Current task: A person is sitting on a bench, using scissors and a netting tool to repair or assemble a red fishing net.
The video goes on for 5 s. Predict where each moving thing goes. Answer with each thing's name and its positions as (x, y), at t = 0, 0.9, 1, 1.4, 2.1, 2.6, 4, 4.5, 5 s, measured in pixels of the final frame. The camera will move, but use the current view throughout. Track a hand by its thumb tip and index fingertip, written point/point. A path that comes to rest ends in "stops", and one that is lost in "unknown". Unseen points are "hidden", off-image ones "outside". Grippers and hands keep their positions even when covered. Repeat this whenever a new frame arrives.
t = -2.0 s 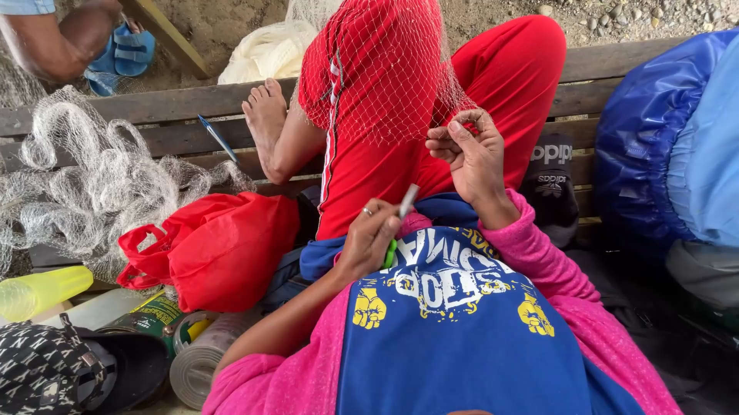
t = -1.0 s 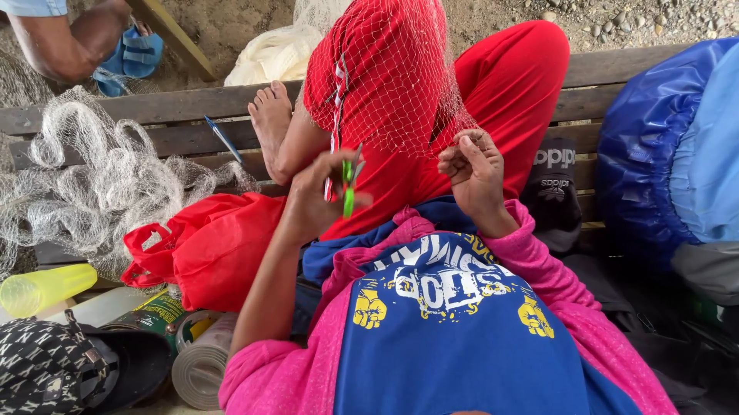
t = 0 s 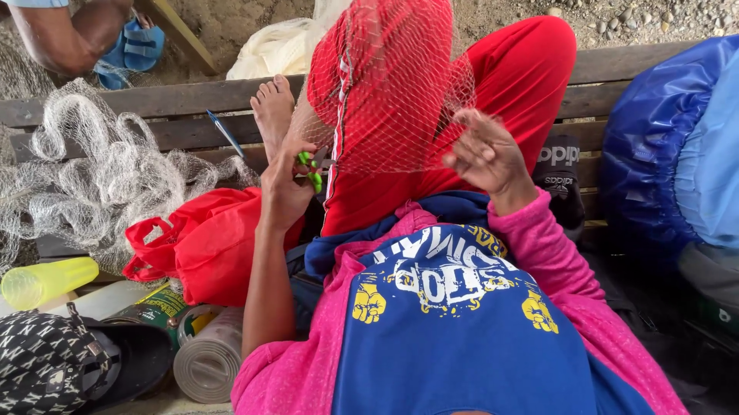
green-handled scissors: (316, 167) (268, 126) (267, 125) (230, 122) (277, 136) (314, 164) (369, 156) (279, 165) (217, 155)
white mesh fishing net: (395, 101) (387, 104) (388, 100) (389, 91) (400, 91) (390, 95) (391, 85) (385, 99) (386, 105)
left hand: (316, 170)/(312, 147) (281, 133)/(265, 112) (280, 132)/(264, 111) (244, 130)/(226, 109) (307, 138)/(276, 110) (320, 165)/(315, 148) (372, 164)/(362, 140) (301, 174)/(277, 145) (249, 160)/(216, 136)
right hand: (475, 116)/(453, 114) (465, 112)/(451, 108) (490, 97)/(480, 92) (511, 96)/(503, 89) (477, 111)/(469, 104) (491, 80)/(498, 69) (474, 104)/(474, 104) (492, 87)/(480, 86) (494, 115)/(491, 113)

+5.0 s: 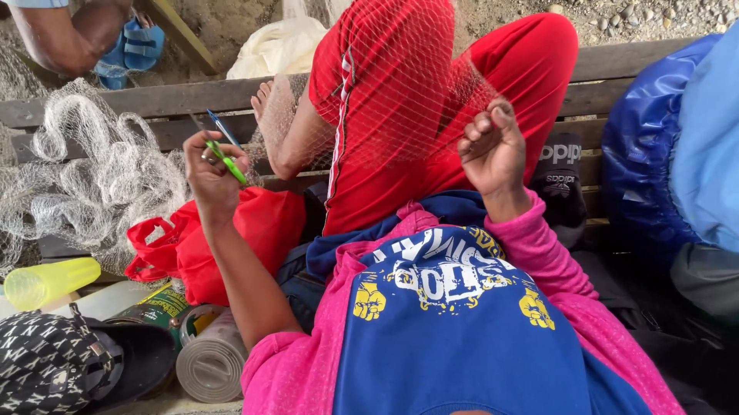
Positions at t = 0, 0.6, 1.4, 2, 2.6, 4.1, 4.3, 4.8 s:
green-handled scissors: (217, 152) (377, 165) (296, 149) (286, 170) (232, 177) (306, 132) (302, 123) (396, 180)
white mesh fishing net: (387, 101) (390, 82) (385, 92) (384, 92) (375, 102) (392, 91) stops
left hand: (249, 158)/(216, 133) (370, 172)/(370, 140) (312, 155)/(291, 131) (293, 187)/(284, 160) (248, 190)/(228, 164) (319, 143)/(301, 117) (312, 135)/(296, 110) (411, 205)/(397, 166)
right hand: (496, 111)/(493, 108) (446, 136)/(448, 132) (462, 100)/(452, 102) (487, 79)/(477, 81) (481, 99)/(470, 97) (485, 86)/(466, 91) (427, 118)/(419, 108) (440, 102)/(431, 102)

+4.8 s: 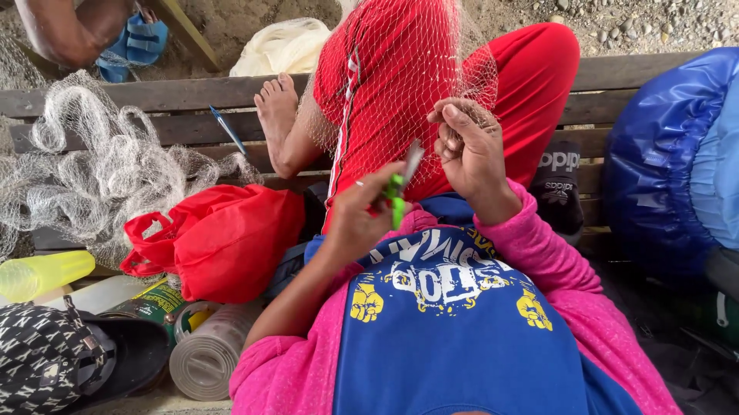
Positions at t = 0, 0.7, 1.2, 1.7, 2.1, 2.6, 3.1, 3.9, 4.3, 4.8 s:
green-handled scissors: (402, 182) (404, 164) (406, 157) (400, 156) (395, 155) (393, 149) (393, 149) (379, 154) (381, 145) (382, 140)
left hand: (416, 208)/(403, 168) (402, 190)/(393, 152) (397, 180)/(390, 140) (388, 179)/(385, 142) (382, 176)/(378, 141) (378, 168)/(375, 135) (378, 165)/(376, 134) (368, 177)/(364, 136) (361, 152)/(361, 123) (373, 146)/(359, 121)
right hand: (447, 107)/(439, 106) (437, 105)/(430, 105) (438, 112)/(429, 106) (438, 108)/(431, 109) (434, 107)/(427, 108) (430, 106)/(423, 106) (432, 107)/(424, 110) (451, 97)/(444, 98) (449, 98)/(445, 97) (445, 98)/(439, 96)

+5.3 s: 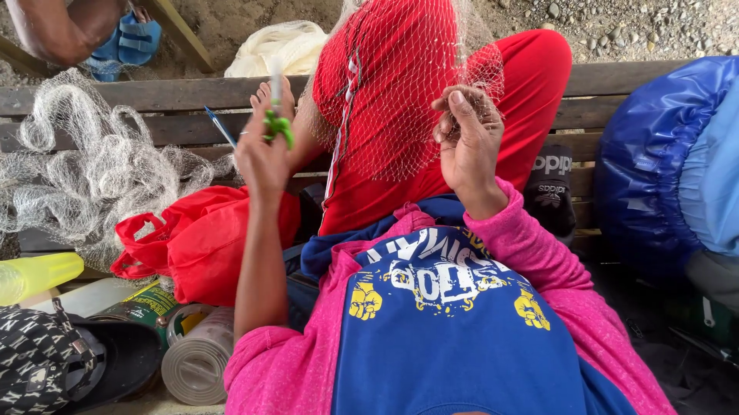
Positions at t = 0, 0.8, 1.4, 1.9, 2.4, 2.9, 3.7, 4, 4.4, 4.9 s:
green-handled scissors: (276, 113) (198, 128) (208, 143) stops
blue netting needle: (222, 128) (222, 128) (219, 118) (247, 87) (193, 97) (253, 93) (268, 103) (276, 95) (192, 85) (221, 96)
white mesh fishing net: (406, 90) (406, 84) (407, 82) (409, 86) (391, 87) (402, 89) (405, 96) (407, 94) (398, 88) (407, 92)
left hand: (287, 124)/(273, 101) (199, 138)/(194, 136) (225, 136)/(220, 132) (270, 81)/(282, 85) (215, 95)/(213, 102) (270, 94)/(268, 104) (286, 98)/(289, 116) (308, 103)/(305, 104) (196, 100)/(186, 103) (272, 118)/(279, 118)
right hand: (455, 93)/(450, 91) (459, 88)/(454, 83) (460, 87)/(456, 80) (467, 93)/(462, 86) (477, 96)/(472, 91) (469, 108)/(463, 104) (483, 102)/(475, 103) (486, 103)/(480, 104) (481, 112)/(476, 112) (496, 101)/(489, 101)

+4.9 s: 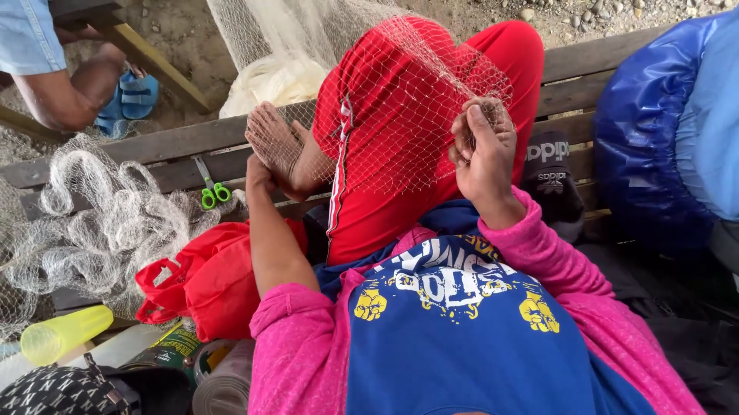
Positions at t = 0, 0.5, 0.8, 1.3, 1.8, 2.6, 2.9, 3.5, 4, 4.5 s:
blue netting needle: (215, 143) (243, 151) (261, 140) (389, 138) (389, 135) (398, 137) (424, 127) (512, 209) (594, 262) (618, 277)
left hand: (270, 150)/(277, 148) (256, 151)/(258, 154) (265, 151)/(256, 126) (365, 151)/(378, 135) (361, 150)/(380, 134) (371, 149)/(387, 133) (402, 142)/(414, 125) (511, 206)/(530, 212) (554, 229)/(584, 250) (603, 253)/(604, 259)
right hand: (475, 106)/(468, 108) (461, 106)/(454, 108) (437, 112)/(433, 115) (432, 113)/(425, 118) (424, 114)/(417, 119) (412, 137)/(412, 133) (404, 140)/(409, 140) (414, 142)/(412, 136) (408, 149)/(409, 138) (411, 144)/(413, 143)

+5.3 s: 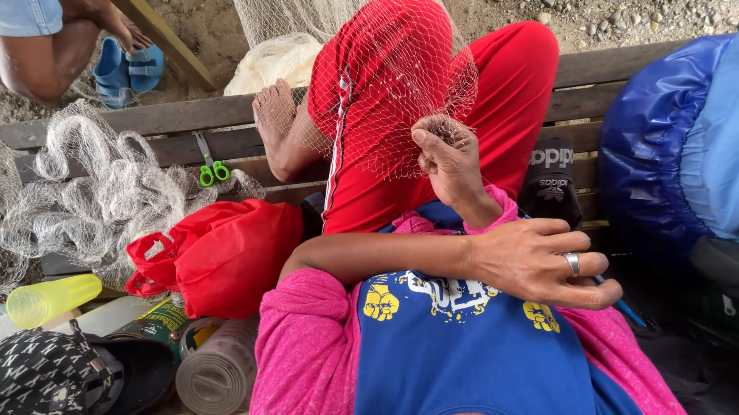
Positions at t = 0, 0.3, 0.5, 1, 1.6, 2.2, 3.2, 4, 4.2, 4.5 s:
blue netting needle: (621, 304) (586, 247) (400, 143) (385, 152) (386, 144) (419, 98) (401, 78) (458, 322) (328, 237) (401, 219)
white mesh fishing net: (393, 92) (393, 92) (396, 89) (393, 89) (393, 88) (393, 70) (399, 77) (386, 86) stops
left hand: (608, 278)/(610, 287) (519, 229)/(544, 229) (371, 159)/(384, 144) (357, 171)/(370, 158) (363, 159)/(374, 147) (405, 113)/(407, 98) (377, 80)/(389, 75) (443, 303)/(467, 300) (343, 248)/(374, 238) (390, 224)/(405, 202)
right hand: (415, 132)/(415, 131) (414, 131)/(416, 130) (405, 142)/(405, 145) (401, 142)/(401, 137) (398, 139)/(401, 138) (402, 108)/(399, 113) (403, 119)/(408, 124) (406, 141)/(409, 143) (407, 139)/(408, 141) (405, 146)/(405, 146)

